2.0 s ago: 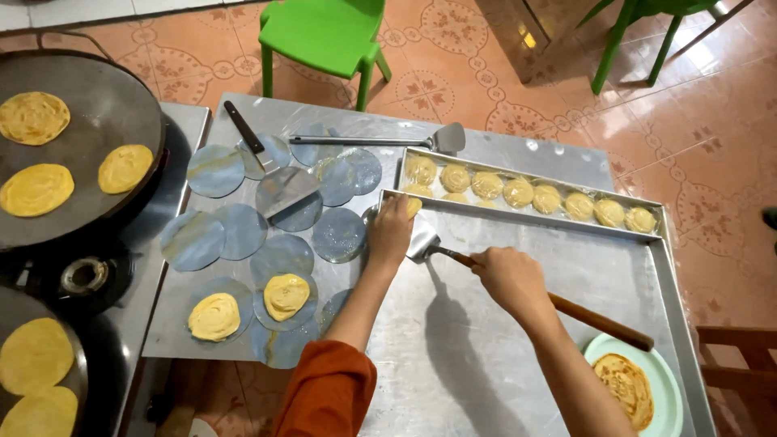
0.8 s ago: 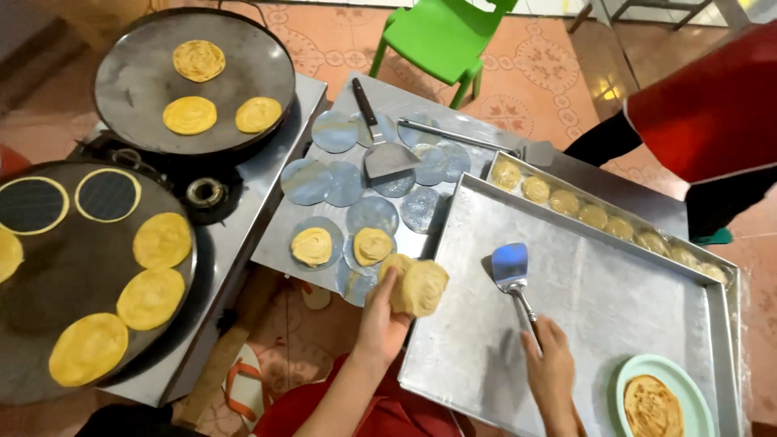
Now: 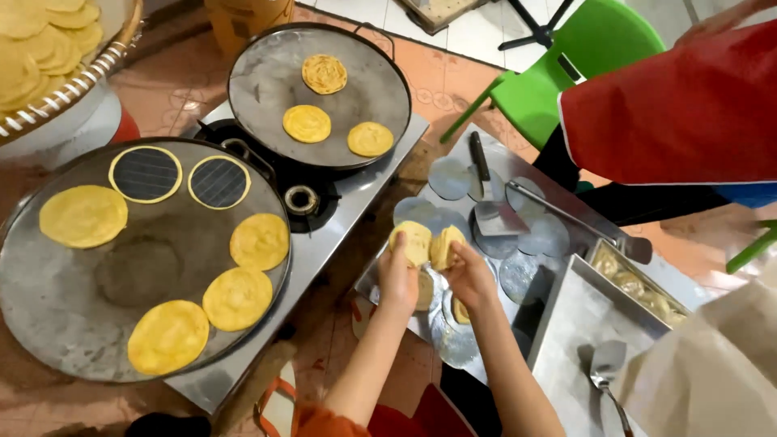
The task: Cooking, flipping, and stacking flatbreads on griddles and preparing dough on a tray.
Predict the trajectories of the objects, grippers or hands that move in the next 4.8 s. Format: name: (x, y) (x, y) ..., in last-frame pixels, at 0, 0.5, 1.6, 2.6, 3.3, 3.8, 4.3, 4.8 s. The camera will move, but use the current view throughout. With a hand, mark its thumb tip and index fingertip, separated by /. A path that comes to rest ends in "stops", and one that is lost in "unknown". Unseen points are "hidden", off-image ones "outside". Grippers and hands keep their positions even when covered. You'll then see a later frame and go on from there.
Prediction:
coiled yellow dough piece: (447, 246) (457, 225) (418, 216) (426, 217) stops
coiled yellow dough piece: (412, 242) (390, 205) (339, 245) (452, 224) (463, 223) stops
flattened yellow dough coil: (422, 290) (422, 290) (422, 290) (422, 290) (422, 290) (386, 307) (364, 329) (255, 316)
round blue-grey plastic sheet: (424, 289) (424, 289) (424, 289) (424, 289) (424, 289) (387, 309) (362, 332) (255, 319)
left hand: (402, 236)/(410, 231) (380, 210)/(385, 205) (317, 256)/(332, 237) (361, 319)/(362, 307) (375, 329)/(377, 317) (350, 310)/(357, 300) (331, 312)/(338, 290) (200, 278)/(202, 260)
right hand: (457, 244)/(447, 236) (475, 224)/(469, 217) (426, 219)/(440, 204) (444, 224)/(452, 215) (405, 278)/(413, 254) (404, 278)/(407, 287) (389, 302)/(368, 297) (304, 277)/(269, 278)

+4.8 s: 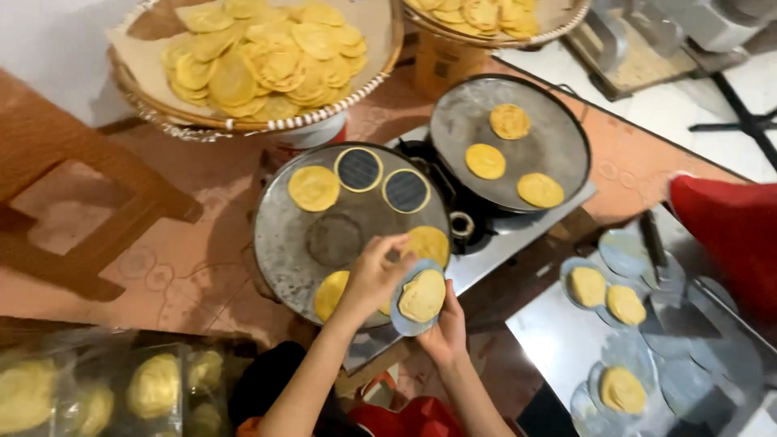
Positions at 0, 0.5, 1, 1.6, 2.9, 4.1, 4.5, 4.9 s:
round blue-grey plastic sheet: (418, 299) (369, 229) (347, 227) (353, 230) (363, 232) (367, 233) (353, 232) (303, 252)
left hand: (408, 252)/(405, 238) (253, 212)/(254, 206) (252, 204)/(261, 197) (259, 201)/(271, 195) (268, 199)/(283, 195) (275, 203)/(290, 199) (263, 203)/(278, 199) (251, 204)/(264, 199)
right hand: (451, 281)/(424, 271) (367, 248)/(368, 233) (337, 222)/(331, 199) (341, 223)/(343, 200) (387, 236)/(371, 225) (385, 239)/(365, 229) (379, 241)/(366, 233) (334, 272)/(315, 264)

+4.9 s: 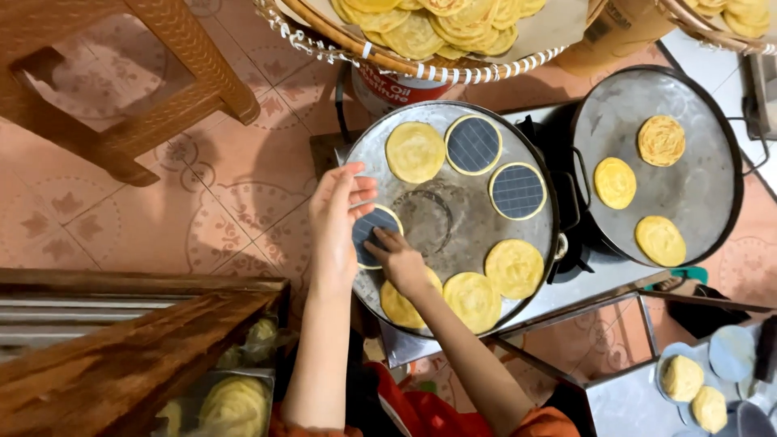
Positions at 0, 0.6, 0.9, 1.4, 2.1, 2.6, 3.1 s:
round blue-grey plastic sheet: (374, 235) (423, 269) (423, 269) (423, 269) (423, 269) hidden hidden
left hand: (347, 172)/(361, 168) (425, 207)/(424, 204) (505, 336)/(510, 325) outside outside/(594, 408) (592, 428)/(579, 401) (594, 411)/(592, 406)
right hand: (388, 256)/(371, 239) outside outside outside outside outside outside

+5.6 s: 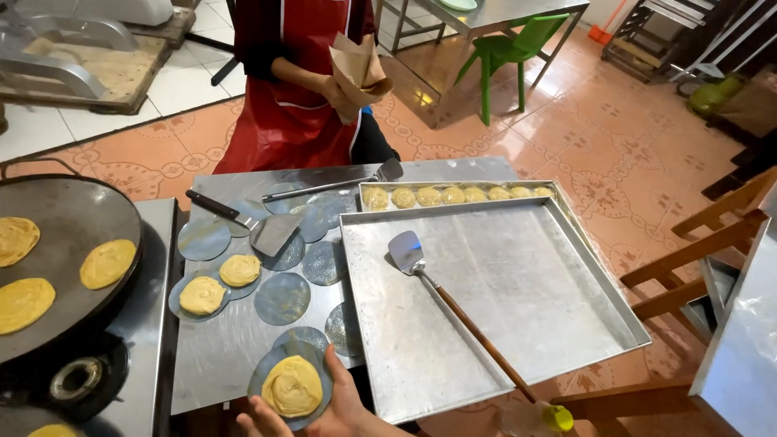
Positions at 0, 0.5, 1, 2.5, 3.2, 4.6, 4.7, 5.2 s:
round blue-grey plastic sheet: (290, 385) (286, 388) (287, 391) outside outside outside outside outside
right hand: (331, 347)/(275, 361) (330, 350)/(275, 368) (324, 349)/(274, 370) outside outside outside outside outside

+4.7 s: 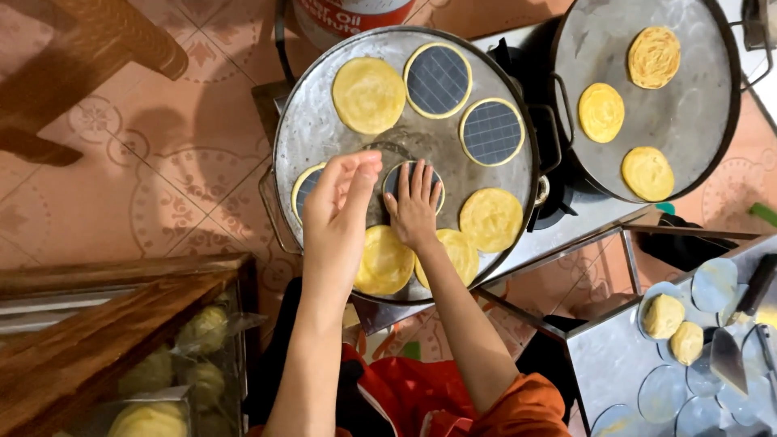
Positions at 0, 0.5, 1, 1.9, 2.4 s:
round blue-grey plastic sheet: (413, 191) (421, 190) (419, 193) (422, 202) (430, 202)
left hand: (368, 169)/(377, 160) (337, 179)/(350, 170) (340, 184)/(356, 176) (328, 200)/(345, 190) (330, 198)/(347, 190)
right hand: (386, 196)/(408, 164) (399, 191)/(418, 162) (417, 215)/(400, 188) (446, 208)/(438, 183) (421, 217)/(420, 213)

